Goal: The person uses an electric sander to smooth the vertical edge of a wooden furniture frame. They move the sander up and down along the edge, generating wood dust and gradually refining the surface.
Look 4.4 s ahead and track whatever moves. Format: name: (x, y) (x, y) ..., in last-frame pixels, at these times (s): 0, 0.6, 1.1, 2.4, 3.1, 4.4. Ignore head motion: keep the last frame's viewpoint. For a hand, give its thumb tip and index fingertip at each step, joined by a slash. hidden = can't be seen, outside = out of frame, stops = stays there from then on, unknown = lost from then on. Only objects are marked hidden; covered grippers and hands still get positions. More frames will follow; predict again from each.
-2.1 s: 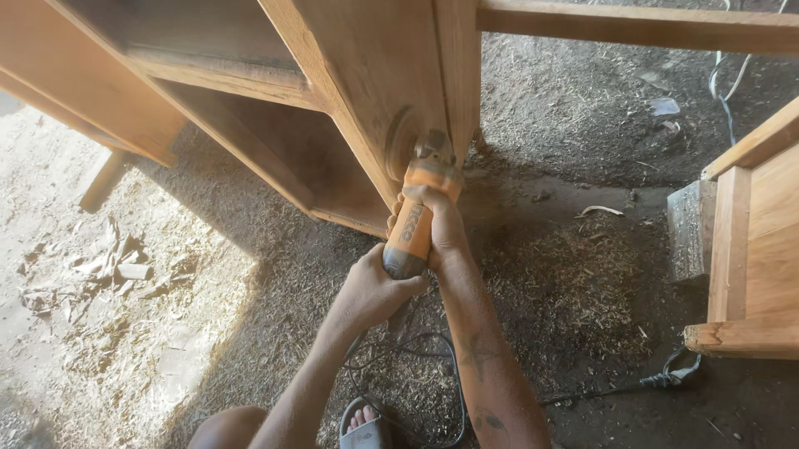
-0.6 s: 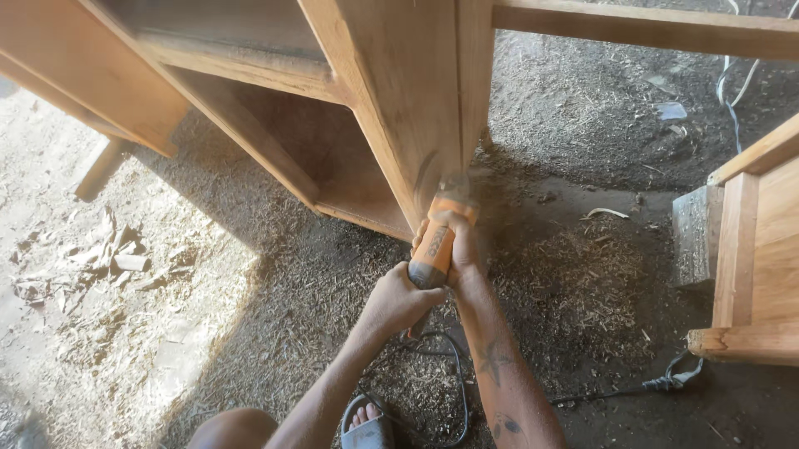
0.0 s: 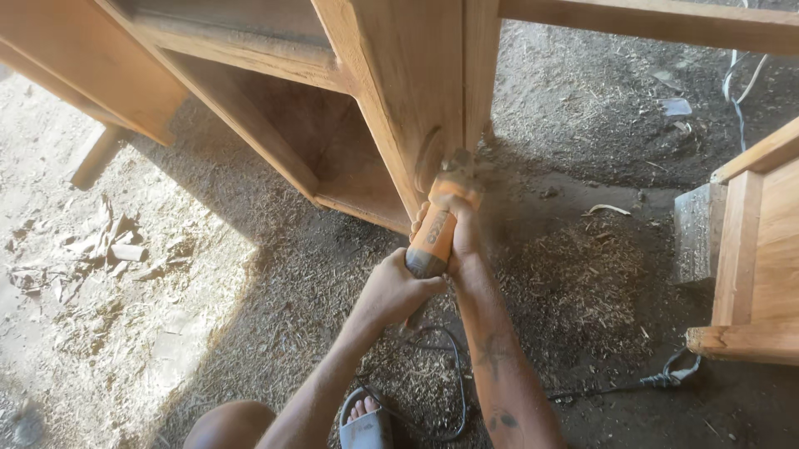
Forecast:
right hand: (443, 199)/(429, 205) (433, 205)/(425, 202) (435, 206)/(426, 210) (429, 202)/(425, 206) (441, 205)/(429, 213) (431, 212)/(421, 217)

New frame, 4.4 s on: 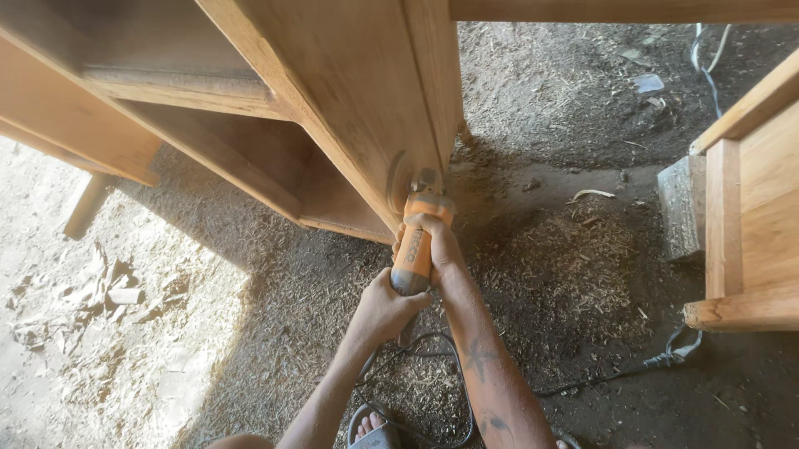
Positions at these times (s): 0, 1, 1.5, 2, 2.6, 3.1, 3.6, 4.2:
orange electric sander: (419, 233) (374, 177) (365, 160) (369, 144) (353, 126) (359, 151) (363, 155) (411, 220)
left hand: (427, 299)/(408, 284) (387, 274)/(369, 254) (384, 258)/(363, 233) (390, 244)/(371, 222) (380, 235)/(355, 208) (385, 250)/(360, 225) (384, 253)/(359, 225) (415, 278)/(416, 271)
right hand: (412, 219)/(405, 225) (360, 162)/(357, 166) (348, 133)/(346, 136) (353, 110)/(349, 116) (328, 83)/(329, 92) (338, 122)/(339, 118) (340, 121)/(335, 116) (404, 196)/(393, 203)

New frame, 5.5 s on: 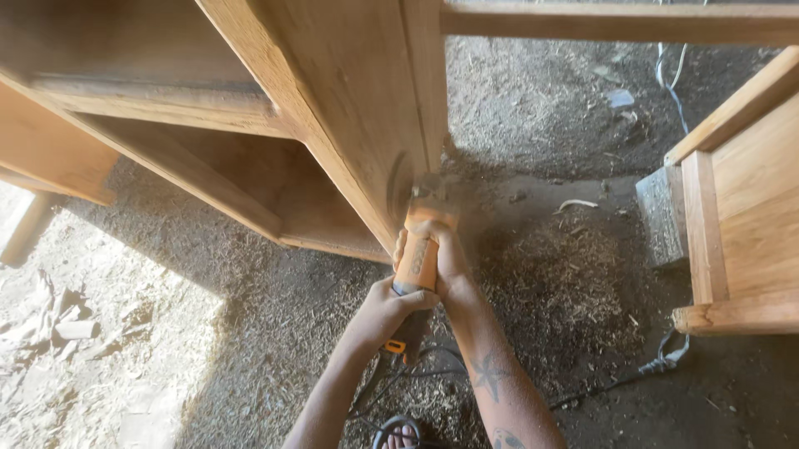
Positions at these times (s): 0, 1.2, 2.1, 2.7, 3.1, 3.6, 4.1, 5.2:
orange electric sander: (422, 247) (428, 249) (422, 234) (421, 236) (418, 263) (437, 274) (445, 284) (441, 297)
left hand: (428, 301)/(426, 297) (439, 288)/(437, 288) (432, 286)/(430, 284) (429, 290)/(426, 287) (428, 309)/(426, 305) (443, 313)/(441, 311) (449, 319)/(442, 314) (447, 326)/(444, 328)
right hand: (420, 231)/(406, 235) (424, 223)/(414, 230) (419, 212)/(406, 221) (419, 218)/(408, 224) (415, 243)/(406, 247) (438, 254)/(425, 258) (447, 264)/(434, 269) (440, 276)/(429, 280)

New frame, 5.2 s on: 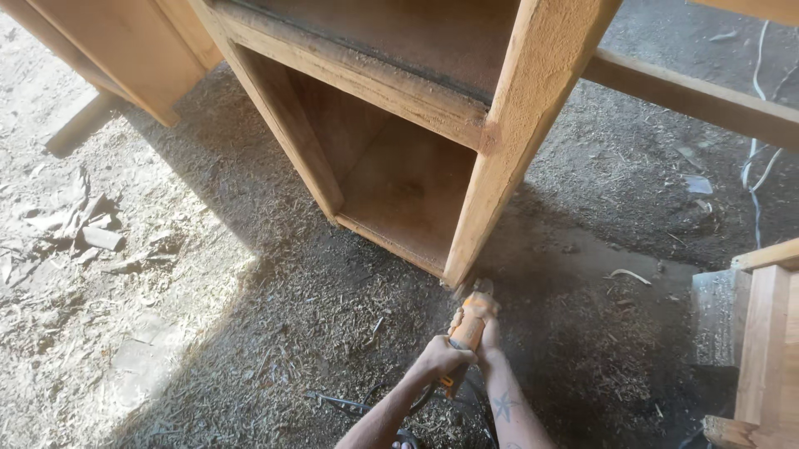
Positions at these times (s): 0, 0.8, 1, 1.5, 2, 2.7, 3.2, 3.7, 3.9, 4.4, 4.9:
orange electric sander: (471, 327) (487, 304) (500, 301) (521, 329) (492, 346) (478, 344) (490, 338) (504, 328) (508, 325) (518, 320) (522, 316)
left hand: (473, 359)/(464, 359) (492, 351)/(481, 345) (505, 351)/(492, 341) (524, 383)/(511, 365) (499, 391)/(490, 379) (484, 385)/(475, 373) (497, 384)/(484, 371) (508, 377)/(495, 363) (514, 376)/(502, 363) (523, 376)/(509, 361) (528, 372)/(512, 353)
right hand: (475, 306)/(460, 306) (493, 281)/(472, 284) (506, 276)/(486, 274) (526, 311)/(507, 307) (490, 330)/(478, 327) (477, 328)/(465, 324) (488, 322)/(476, 320) (502, 312)/(487, 310) (507, 310)/(491, 306) (518, 306)/(498, 303) (523, 300)/(502, 295)

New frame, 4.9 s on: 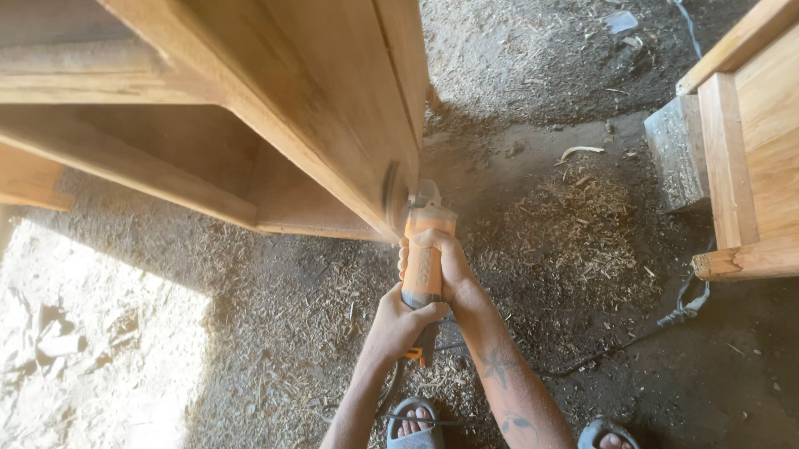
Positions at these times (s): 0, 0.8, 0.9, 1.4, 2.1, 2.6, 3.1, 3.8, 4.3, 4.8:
orange electric sander: (424, 256) (433, 270) (433, 264) (426, 253) (434, 270) (428, 253) (428, 257) (432, 255) (429, 268) (430, 272)
right hand: (420, 239)/(405, 242) (433, 247)/(422, 252) (432, 245)/(421, 251) (424, 234)/(409, 238) (434, 250)/(423, 254) (425, 236)/(412, 242) (426, 240)/(413, 244) (429, 237)/(416, 241) (427, 251)/(416, 257) (429, 255)/(418, 259)

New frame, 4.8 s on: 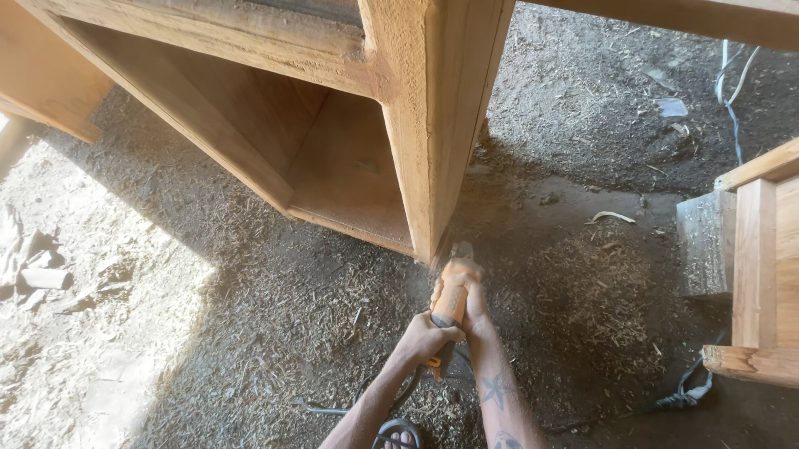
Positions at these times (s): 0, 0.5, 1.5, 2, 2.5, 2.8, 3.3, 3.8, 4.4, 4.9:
orange electric sander: (452, 294) (461, 277) (465, 274) (452, 273) (454, 280) (448, 276) (460, 264) (456, 268) (461, 263) (464, 252)
left hand: (458, 337)/(449, 331) (467, 328)/(455, 314) (473, 316)/(462, 309) (461, 320)/(457, 306) (459, 321)/(454, 312) (457, 320)/(452, 308) (469, 305)/(463, 301) (463, 318)/(457, 308) (469, 310)/(461, 303) (469, 307)/(460, 294)
right hand: (454, 277)/(441, 278) (466, 260)/(446, 261) (466, 255)/(455, 254) (457, 254)/(436, 261) (455, 259)/(441, 262) (451, 257)/(435, 260) (461, 244)/(448, 246) (459, 248)/(441, 251) (463, 239)/(446, 243) (467, 230)/(453, 228)

